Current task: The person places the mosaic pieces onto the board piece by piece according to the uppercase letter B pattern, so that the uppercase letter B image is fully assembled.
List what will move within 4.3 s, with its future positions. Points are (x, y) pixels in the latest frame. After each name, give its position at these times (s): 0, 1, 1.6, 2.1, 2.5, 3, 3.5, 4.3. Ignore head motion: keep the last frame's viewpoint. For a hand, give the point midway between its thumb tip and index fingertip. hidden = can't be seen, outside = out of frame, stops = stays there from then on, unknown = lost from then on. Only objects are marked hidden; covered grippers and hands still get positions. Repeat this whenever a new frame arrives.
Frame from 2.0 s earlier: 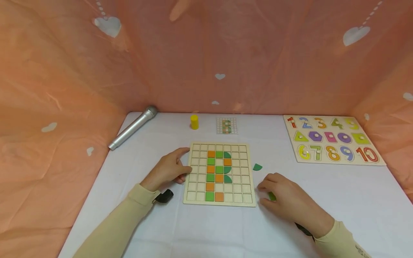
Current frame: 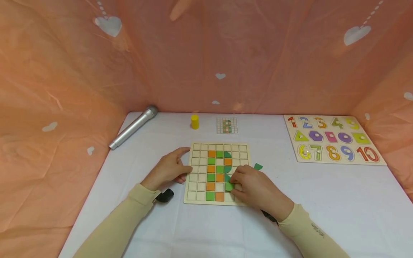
dark green quarter-circle tile: (258, 166) (258, 166) (258, 167) (258, 166) (257, 167) (252, 168) (235, 189) (230, 196)
right hand: (230, 189) (229, 188) (251, 170) (255, 170) (255, 169) (250, 171) (233, 192) (228, 198)

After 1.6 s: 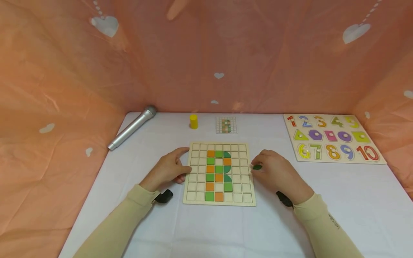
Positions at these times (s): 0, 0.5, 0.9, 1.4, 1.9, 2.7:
dark green quarter-circle tile: (257, 167) (258, 166) (257, 166) (252, 168) (234, 189) (229, 196)
right hand: (251, 170) (254, 170) (255, 169) (250, 171) (232, 192) (227, 198)

